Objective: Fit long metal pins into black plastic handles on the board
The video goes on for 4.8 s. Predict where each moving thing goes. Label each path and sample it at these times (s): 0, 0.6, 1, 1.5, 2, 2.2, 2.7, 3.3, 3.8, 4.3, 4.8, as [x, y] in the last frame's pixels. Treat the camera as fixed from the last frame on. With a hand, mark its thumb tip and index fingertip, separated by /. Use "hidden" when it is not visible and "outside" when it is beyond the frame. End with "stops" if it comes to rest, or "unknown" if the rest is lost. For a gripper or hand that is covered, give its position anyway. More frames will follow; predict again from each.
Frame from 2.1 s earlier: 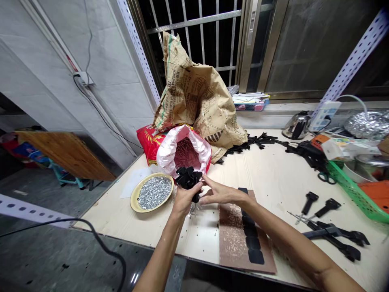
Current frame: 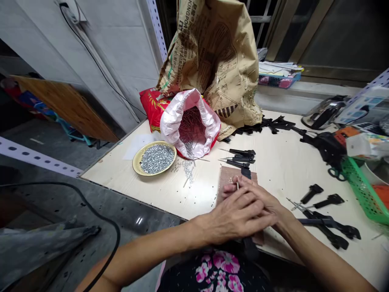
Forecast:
black plastic handle with metal pin: [254, 210] [242, 217] [244, 218] [246, 215] [239, 198] [240, 194] [244, 195] [247, 196] [246, 194] stops
left hand: [256, 222]/[272, 219] [182, 181]/[182, 183] [186, 159]/[185, 156] [191, 186]/[190, 187] [197, 182]/[197, 183] [203, 184]/[203, 183] [209, 184]/[208, 184] [210, 184]/[210, 181] [212, 183]/[210, 182] [209, 182]/[209, 181] [210, 183]/[208, 185]

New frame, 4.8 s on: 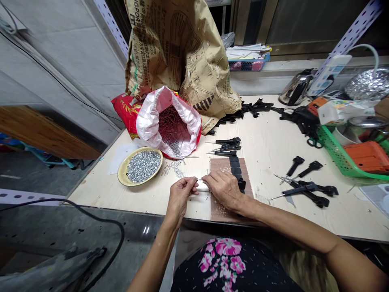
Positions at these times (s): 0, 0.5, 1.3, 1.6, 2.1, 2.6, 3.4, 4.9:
black plastic handle with metal pin: [232, 182] [232, 183] [234, 185] [241, 181] [269, 176] [268, 171] [268, 174] hidden
left hand: [198, 179]/[197, 181] [198, 179]/[199, 180] [200, 178]/[206, 176] [205, 177]/[203, 180] [208, 173]/[205, 168] [231, 188]/[228, 173] [230, 187]/[230, 172] [227, 189]/[228, 177]
right hand: [206, 181]/[206, 182] [205, 182]/[206, 183] [213, 183]/[211, 182] [226, 177]/[223, 177] [247, 172]/[243, 171] [249, 175]/[248, 175] [252, 183]/[251, 188] [235, 153]/[235, 154]

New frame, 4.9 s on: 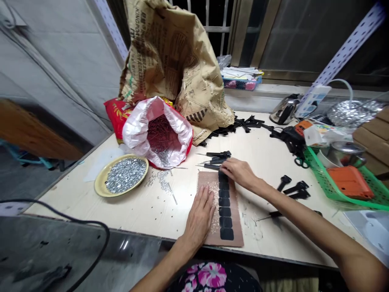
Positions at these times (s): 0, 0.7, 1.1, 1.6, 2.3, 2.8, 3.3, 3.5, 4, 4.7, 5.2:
black plastic handle with metal pin: hidden [219, 166] [213, 187] [202, 196] [209, 196] [210, 197] [211, 198] [212, 198] [217, 198] [253, 187] [253, 195]
left hand: [213, 208]/[215, 195] [166, 200]/[167, 198] [168, 196]/[170, 199] [169, 192]/[170, 192] [178, 193]/[177, 190] [181, 193]/[181, 190] [183, 193]/[183, 190] [183, 193]/[184, 191] [190, 192]/[190, 189] [214, 199]/[214, 186] [213, 201]/[213, 187]
right hand: [224, 170]/[225, 170] [209, 164]/[207, 163] [202, 185]/[198, 183] [183, 196]/[179, 195] [188, 195]/[185, 193] [190, 195]/[189, 194] [190, 196]/[190, 196] [191, 197]/[190, 197] [198, 195]/[195, 195] [234, 189]/[233, 190] [237, 202]/[235, 204]

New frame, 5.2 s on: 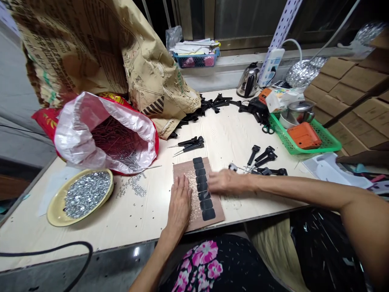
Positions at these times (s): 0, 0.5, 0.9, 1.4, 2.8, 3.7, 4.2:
black plastic handle with metal pin: [225, 174] [228, 176] [226, 176] [229, 187] hidden hidden hidden
black plastic handle with metal pin: hidden hidden hidden hidden [190, 150] [173, 175] [167, 189]
left hand: [190, 191]/[189, 178] [190, 191]/[189, 177] [190, 191]/[189, 178] [191, 191]/[189, 178] [137, 208]/[139, 200] [138, 197]/[144, 198] [124, 200]/[132, 194]
right hand: [211, 185]/[211, 187] [211, 181]/[213, 184] [210, 187]/[212, 189] [211, 187]/[210, 190] [181, 154]/[182, 154] [162, 183]/[153, 182] [150, 198]/[139, 196]

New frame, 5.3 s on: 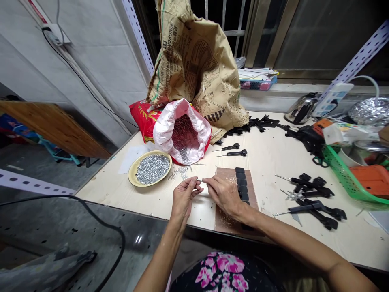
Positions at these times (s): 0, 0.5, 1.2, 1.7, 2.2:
black plastic handle with metal pin: [224, 186] [226, 185] [230, 186] [232, 186] [236, 190]
left hand: [197, 180]/[197, 178] [199, 180]/[200, 181] [204, 180]/[205, 178] [204, 180]/[207, 181] [204, 180]/[207, 182]
right hand: [209, 186]/[203, 181] [209, 185]/[207, 184] [214, 185]/[212, 183] stops

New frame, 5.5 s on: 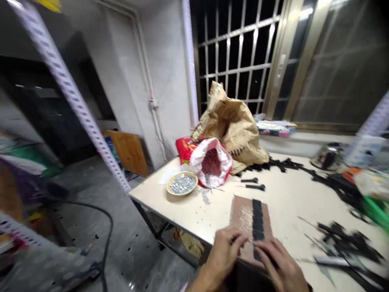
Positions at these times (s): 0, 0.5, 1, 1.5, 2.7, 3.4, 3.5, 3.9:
black plastic handle with metal pin: [277, 255] [289, 235] [287, 227] [291, 227] [296, 219] [289, 215] [290, 215] [292, 223]
left hand: [246, 235]/[250, 246] [255, 216]/[255, 222] [253, 207]/[253, 215] [253, 208]/[253, 214] [252, 220]/[250, 206] [251, 208]/[253, 199] [253, 207]/[256, 199] [253, 215]/[258, 208]
right hand: [260, 251]/[253, 246] [266, 224]/[263, 224] [263, 215]/[260, 215] [263, 215]/[262, 218] [270, 208]/[269, 211] [265, 205]/[266, 208] [265, 205]/[266, 208] [266, 211]/[267, 215]

